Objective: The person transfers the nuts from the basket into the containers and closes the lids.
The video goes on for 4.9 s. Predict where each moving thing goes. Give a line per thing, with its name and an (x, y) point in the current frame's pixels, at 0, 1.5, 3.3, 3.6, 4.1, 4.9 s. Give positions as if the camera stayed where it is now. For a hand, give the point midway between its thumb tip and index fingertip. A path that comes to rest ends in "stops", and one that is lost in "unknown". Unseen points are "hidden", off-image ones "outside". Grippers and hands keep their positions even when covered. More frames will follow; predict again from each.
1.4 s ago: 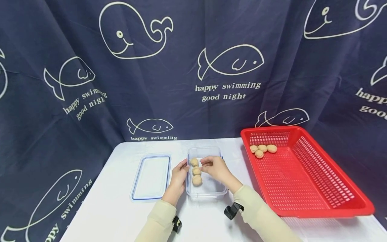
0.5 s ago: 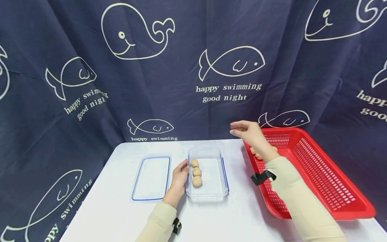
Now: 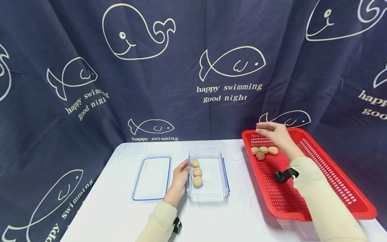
tan walnut: (273, 151) (273, 150) (273, 143) (274, 139) (270, 131) (244, 121)
right hand: (261, 128) (280, 152) (281, 144) (282, 140) (278, 131) (252, 121)

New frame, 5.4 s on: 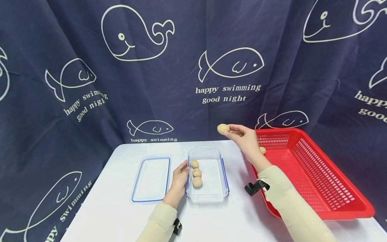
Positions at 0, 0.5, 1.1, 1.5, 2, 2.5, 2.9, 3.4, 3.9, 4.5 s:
tan walnut: (223, 129) (209, 143) (201, 166) (197, 180) (195, 189) (201, 192) stops
right hand: (231, 129) (217, 145) (208, 168) (204, 181) (203, 190) (204, 186) (203, 170) (211, 144) (233, 131) (260, 131)

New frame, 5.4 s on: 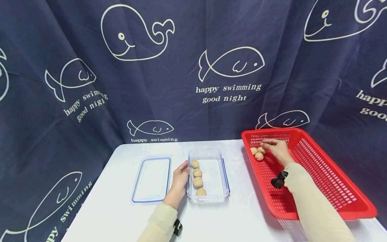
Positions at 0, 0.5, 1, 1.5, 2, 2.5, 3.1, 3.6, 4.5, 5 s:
tan walnut: (259, 156) (259, 156) (259, 156) (258, 156) (258, 157) (258, 156) (261, 148) (261, 141) (248, 131) (232, 131)
right hand: (267, 143) (269, 149) (266, 155) (265, 155) (263, 156) (264, 156) (266, 148) (267, 140) (255, 129) (239, 129)

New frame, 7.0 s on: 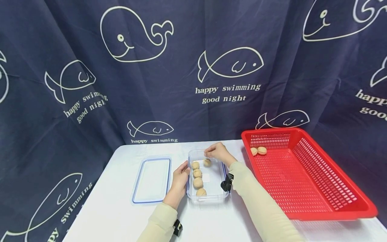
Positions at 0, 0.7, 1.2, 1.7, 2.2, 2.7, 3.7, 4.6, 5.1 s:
right hand: (209, 154) (209, 147) (215, 137) (231, 129) (248, 130) (261, 134) (267, 148) (265, 147) (265, 142)

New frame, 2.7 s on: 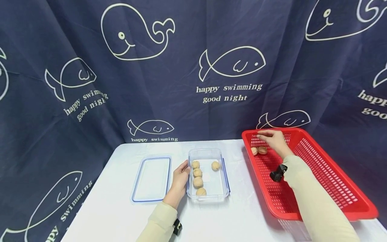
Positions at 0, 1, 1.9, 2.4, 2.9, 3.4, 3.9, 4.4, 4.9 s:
tan walnut: (262, 150) (262, 150) (262, 149) (262, 143) (266, 137) (261, 129) (250, 125) (234, 126) (218, 131)
right hand: (262, 134) (268, 148) (265, 147) (266, 142) (271, 136) (267, 127) (255, 124) (239, 126) (223, 131)

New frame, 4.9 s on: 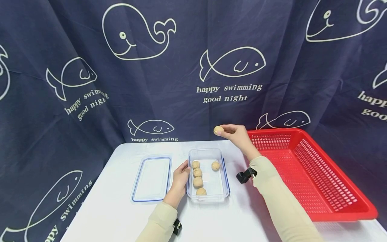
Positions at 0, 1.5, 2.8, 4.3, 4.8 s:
tan walnut: (218, 130) (204, 160) (203, 168) stops
right hand: (223, 130) (208, 160) (208, 163) (224, 120) (242, 118)

